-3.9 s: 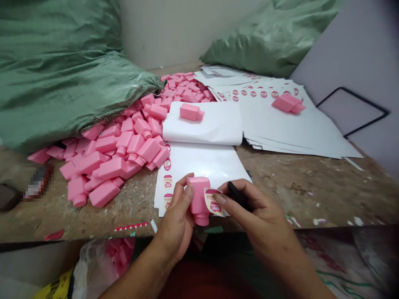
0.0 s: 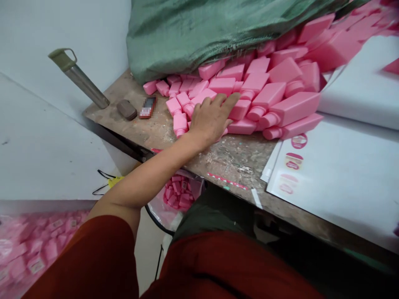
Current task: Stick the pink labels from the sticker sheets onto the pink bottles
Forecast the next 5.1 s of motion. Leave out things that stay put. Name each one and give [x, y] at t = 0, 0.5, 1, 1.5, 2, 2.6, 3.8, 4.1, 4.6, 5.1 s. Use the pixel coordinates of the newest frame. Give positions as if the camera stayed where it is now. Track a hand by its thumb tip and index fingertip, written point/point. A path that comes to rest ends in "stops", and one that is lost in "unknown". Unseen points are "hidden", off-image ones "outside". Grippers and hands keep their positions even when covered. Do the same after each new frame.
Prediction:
pink bottle: [237, 109] [263, 98] [367, 202] outside outside outside outside outside outside outside
left hand: [232, 121]/[235, 100] [249, 120]/[259, 92] outside/[352, 172] outside outside outside outside outside outside outside

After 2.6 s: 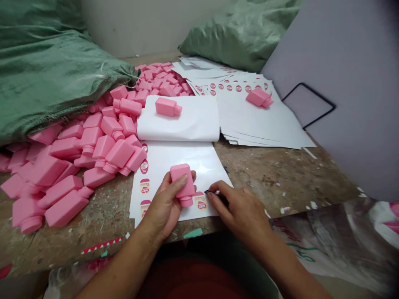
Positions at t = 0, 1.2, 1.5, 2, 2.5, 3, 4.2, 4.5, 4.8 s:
black craft knife: [218, 197] [220, 197] [237, 237] [259, 226] [219, 208] [212, 207] [212, 203] [254, 196] [246, 199]
pink bottle: [183, 184] [180, 182] [178, 181] [191, 205] [189, 213] [188, 214] hidden hidden hidden
pink bottle: [118, 155] [118, 155] [118, 155] [118, 155] [118, 155] [118, 155] [118, 155] [108, 145] [148, 162]
pink and cream label: [201, 202] [201, 201] [202, 216] [220, 235] [195, 219] [192, 214] hidden hidden hidden
left hand: [186, 175]/[185, 169] [180, 172]/[182, 167] [178, 171]/[181, 167] [179, 185]/[186, 177] [167, 186]/[189, 181] [196, 206]/[188, 184] [119, 190]/[124, 176] [139, 162]/[142, 150] [159, 162]/[141, 139]
right hand: [211, 191]/[209, 195] [213, 194]/[205, 190] [213, 239]/[202, 221] [225, 216]/[229, 194] [204, 204]/[206, 188] [200, 203]/[198, 188] [190, 206]/[189, 199] [235, 194]/[232, 188] [235, 195]/[225, 193]

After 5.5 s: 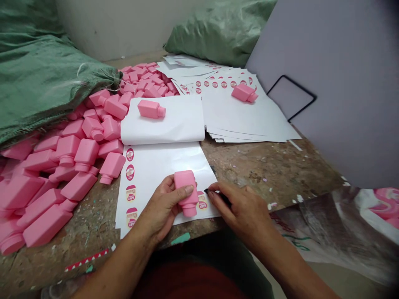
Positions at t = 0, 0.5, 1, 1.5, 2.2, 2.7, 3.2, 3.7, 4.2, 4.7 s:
black craft knife: [221, 196] [224, 197] [271, 226] [200, 217] [194, 214] [198, 215] [211, 198] [235, 193] stops
pink bottle: [186, 192] [180, 186] [176, 190] [172, 221] [165, 224] [171, 238] hidden hidden hidden hidden
pink bottle: [112, 166] [112, 166] [112, 166] [112, 166] [112, 166] [112, 166] [112, 166] [111, 160] [198, 175] [201, 177]
pink and cream label: [201, 200] [201, 200] [233, 222] [174, 228] [173, 223] [174, 230] hidden hidden hidden hidden
left hand: [193, 184]/[190, 176] [181, 178]/[183, 171] [180, 180]/[178, 173] [148, 188]/[171, 186] [170, 208]/[169, 189] [191, 243]/[175, 199] outside/[66, 259] [128, 165]/[118, 157] [209, 173]/[205, 164] [210, 175]/[207, 165]
right hand: [213, 191]/[209, 195] [212, 193]/[206, 186] [239, 220]/[237, 214] [181, 214]/[185, 199] [179, 210]/[177, 198] [177, 214]/[197, 216] [189, 200]/[201, 202] [227, 193]/[224, 196] [228, 191]/[222, 189] [227, 189]/[220, 189]

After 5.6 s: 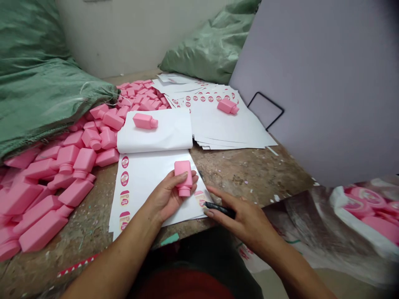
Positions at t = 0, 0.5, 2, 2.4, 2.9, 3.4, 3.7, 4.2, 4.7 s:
black craft knife: [220, 209] [219, 196] [178, 206] [171, 206] [167, 204] [167, 204] [165, 204] [166, 204] [160, 220]
pink bottle: [183, 178] [185, 179] [159, 214] [156, 213] [155, 213] [153, 214] [154, 213] [153, 214] [149, 211]
pink and cream label: [202, 199] [202, 199] [163, 219] [153, 219] [151, 216] [151, 215] [151, 216] [151, 215] [145, 214]
left hand: [188, 175]/[189, 169] [191, 175]/[190, 168] [143, 194]/[154, 191] [131, 192]/[148, 189] [131, 194]/[146, 190] [133, 196]/[147, 191] [136, 197]/[147, 191] [145, 203]/[150, 190] [149, 209]/[144, 188]
right hand: [210, 209]/[206, 189] [213, 193]/[209, 191] [163, 208]/[169, 190] [156, 207]/[165, 187] [154, 204]/[162, 186] [154, 204]/[160, 187] [154, 205]/[158, 189] [156, 203]/[157, 189] [151, 217]/[152, 206]

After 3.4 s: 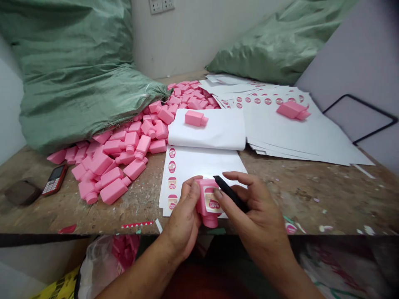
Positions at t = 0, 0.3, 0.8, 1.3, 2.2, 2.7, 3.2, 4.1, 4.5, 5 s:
black craft knife: [231, 194] [230, 194] [230, 193] [230, 205] [239, 188] [233, 191] [239, 205] [241, 206] [242, 208] [247, 216]
pink bottle: [208, 201] [209, 201] [209, 201] [202, 199] [207, 213] [202, 210] [201, 207] [202, 206] [206, 202] [207, 202]
pink and cream label: [213, 200] [213, 200] [213, 200] [208, 197] [208, 210] [204, 207] [204, 206] [206, 207] [212, 207] [215, 207]
left hand: [195, 179]/[204, 179] [198, 181]/[205, 179] [209, 187]/[206, 178] [211, 194]/[198, 176] [223, 226]/[207, 185] [213, 203]/[200, 182] [214, 203]/[198, 181] [215, 204]/[200, 179] [218, 208]/[204, 180] [222, 206]/[207, 180]
right hand: [217, 191]/[221, 177] [218, 191]/[221, 178] [218, 191]/[220, 178] [221, 199]/[217, 191] [218, 188]/[222, 195] [230, 194]/[221, 190] [229, 201]/[223, 199] [233, 202]/[226, 201] [227, 200]/[231, 206] [233, 214]/[223, 193]

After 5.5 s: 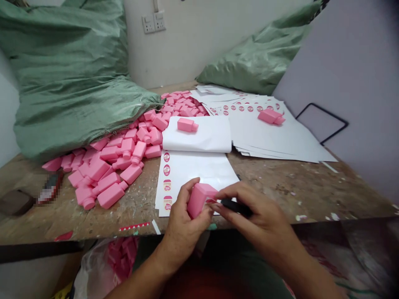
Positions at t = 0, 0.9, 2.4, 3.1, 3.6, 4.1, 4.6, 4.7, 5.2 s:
black craft knife: [236, 207] [249, 189] hidden [192, 196] [195, 199] [185, 196] [187, 197] [187, 197] [196, 190]
pink bottle: [201, 200] [201, 209] hidden hidden hidden hidden hidden hidden hidden
pink bottle: [111, 195] [111, 195] [109, 193] [149, 177] [162, 173] [158, 174] [158, 174] [158, 174] [162, 179]
pink and cream label: [210, 203] [204, 208] hidden hidden hidden hidden hidden hidden hidden
pink and cream label: [168, 203] [168, 203] [168, 203] [168, 203] [168, 203] [168, 203] [168, 203] [168, 203] [179, 192]
left hand: [212, 204]/[199, 180] [210, 202]/[199, 184] [114, 199]/[118, 184] [157, 182]/[149, 171] [165, 170]/[164, 166] [162, 169]/[163, 167] [163, 170]/[163, 168] [163, 169]/[162, 168] [170, 175]/[168, 169]
right hand: [218, 201]/[219, 203] [226, 185]/[225, 169] unknown

